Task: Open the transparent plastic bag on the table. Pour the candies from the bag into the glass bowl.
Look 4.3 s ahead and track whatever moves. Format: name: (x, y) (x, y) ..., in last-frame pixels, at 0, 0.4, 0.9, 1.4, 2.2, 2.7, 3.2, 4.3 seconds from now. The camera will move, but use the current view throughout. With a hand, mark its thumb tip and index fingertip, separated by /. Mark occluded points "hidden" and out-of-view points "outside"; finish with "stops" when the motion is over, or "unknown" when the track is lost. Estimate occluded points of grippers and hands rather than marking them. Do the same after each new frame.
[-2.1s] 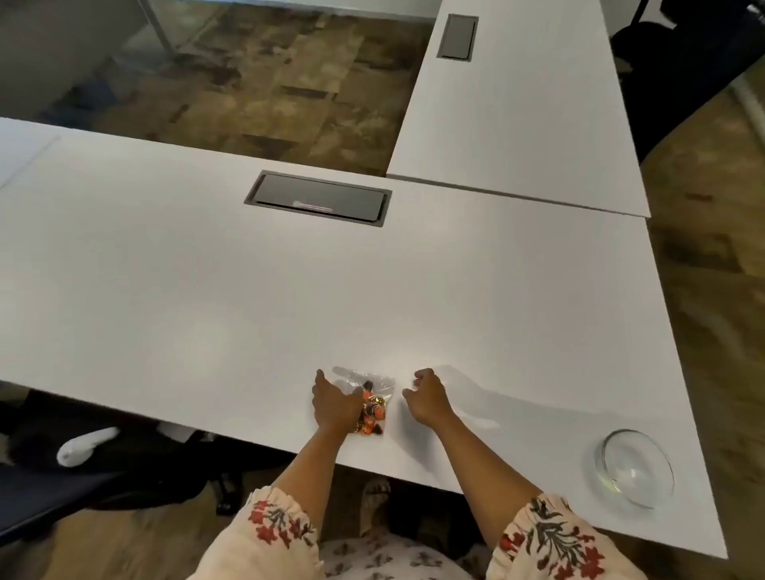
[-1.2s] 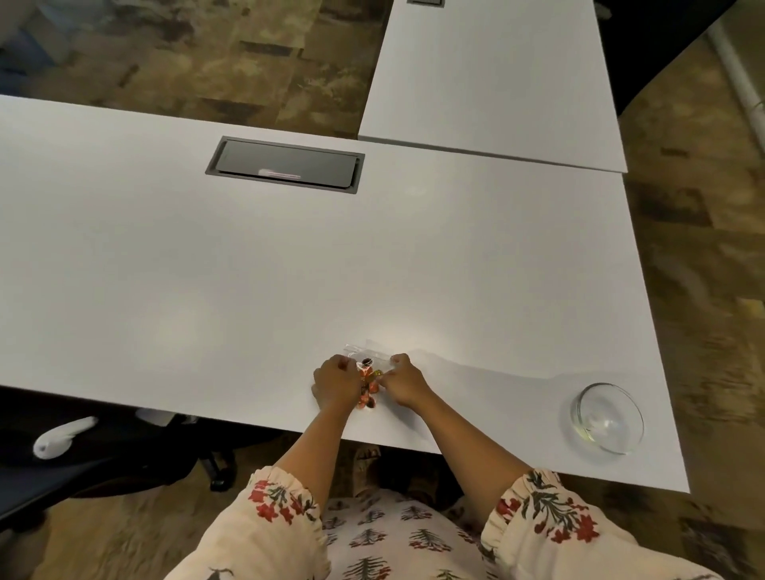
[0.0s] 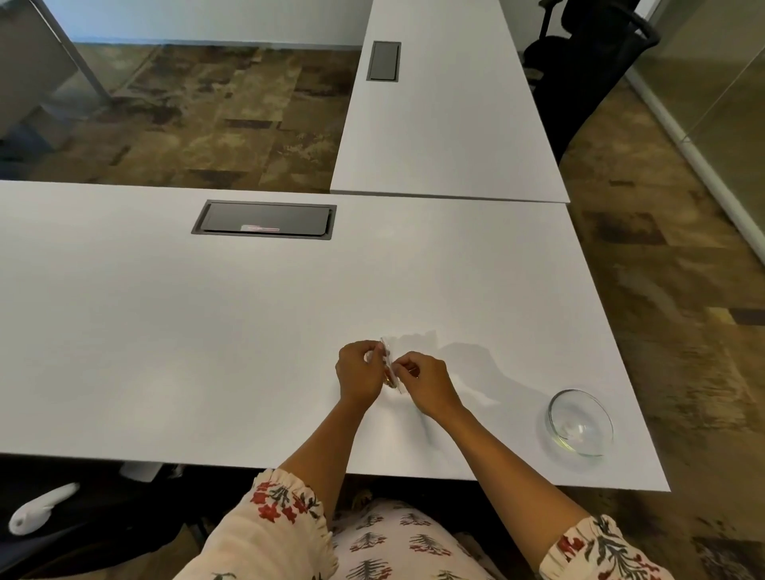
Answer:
transparent plastic bag: (387, 368) (389, 364) (396, 362) (402, 356) (411, 348) (417, 354) (414, 359) (413, 346)
orange wrapped candies: (388, 375) (389, 373) hidden hidden (414, 357) (418, 355) (412, 360) hidden
left hand: (376, 345)/(386, 356) (380, 346)/(375, 343) (403, 359)/(406, 366) (402, 356)/(409, 362) (402, 355)/(410, 355) (408, 352)/(411, 356) (393, 355)/(387, 364) (444, 376)/(423, 337)
right hand: (396, 366)/(395, 367) (402, 370)/(399, 372) (409, 363)/(403, 370) (411, 356)/(411, 361) (422, 348)/(417, 353) (424, 345)/(427, 353) (435, 357)/(434, 352) (424, 331)/(425, 329)

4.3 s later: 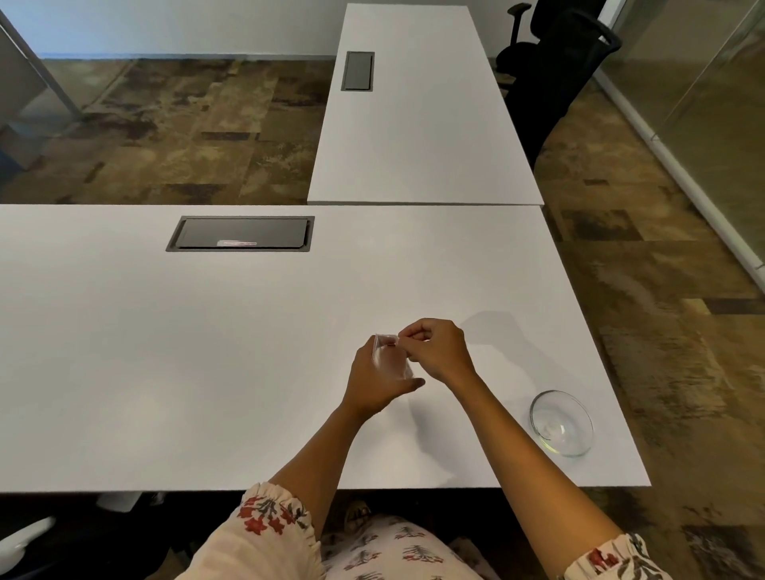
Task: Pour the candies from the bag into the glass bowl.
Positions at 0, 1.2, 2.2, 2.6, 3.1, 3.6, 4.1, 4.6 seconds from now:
transparent plastic bag: (390, 358) (462, 365) (545, 409) (550, 417) (555, 417) (559, 416) (564, 416) (557, 407)
orange wrapped candies: hidden (448, 366) (540, 403) (552, 412) (555, 414) (558, 415) (563, 420) (568, 426)
left hand: (423, 385)/(401, 347) (460, 389)/(448, 363) (537, 394)/(535, 398) (540, 402)/(547, 409) (549, 405)/(558, 409) (558, 403)/(562, 409) (572, 395)/(569, 399) (553, 384)/(558, 385)
right hand: (400, 342)/(402, 339) (501, 348)/(475, 355) (560, 404)/(557, 396) (572, 407)/(568, 405) (584, 417)/(577, 411) (588, 416)/(579, 409) (587, 421)/(578, 414) (590, 408)/(571, 412)

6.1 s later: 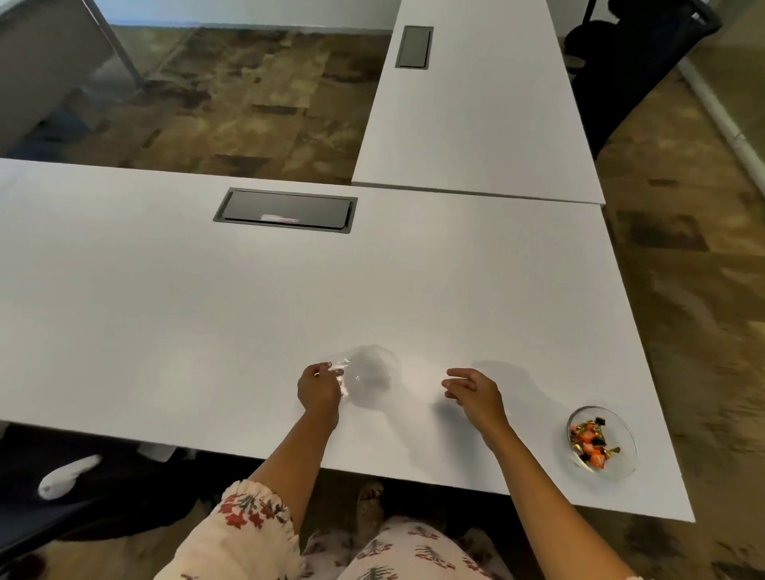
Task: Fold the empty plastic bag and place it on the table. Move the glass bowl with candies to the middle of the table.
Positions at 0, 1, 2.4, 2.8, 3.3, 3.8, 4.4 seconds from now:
transparent plastic bag: (362, 375) (307, 387) stops
orange wrapped candies: (592, 444) (592, 444) (597, 439) (587, 434) (517, 381) (457, 317) (437, 289)
glass bowl: (601, 442) (601, 442) (596, 443) (589, 437) (520, 384) (460, 321) (439, 291)
left hand: (322, 375)/(331, 370) (389, 371)/(372, 349) (579, 389)/(592, 410) (566, 384)/(585, 405) (491, 341)/(514, 355) (419, 285)/(447, 297) (405, 263)/(428, 272)
right hand: (449, 385)/(448, 376) (500, 396)/(490, 395) (641, 453)/(619, 436) (628, 444)/(603, 427) (553, 383)/(531, 371) (491, 311)/(467, 305) (465, 282)/(446, 278)

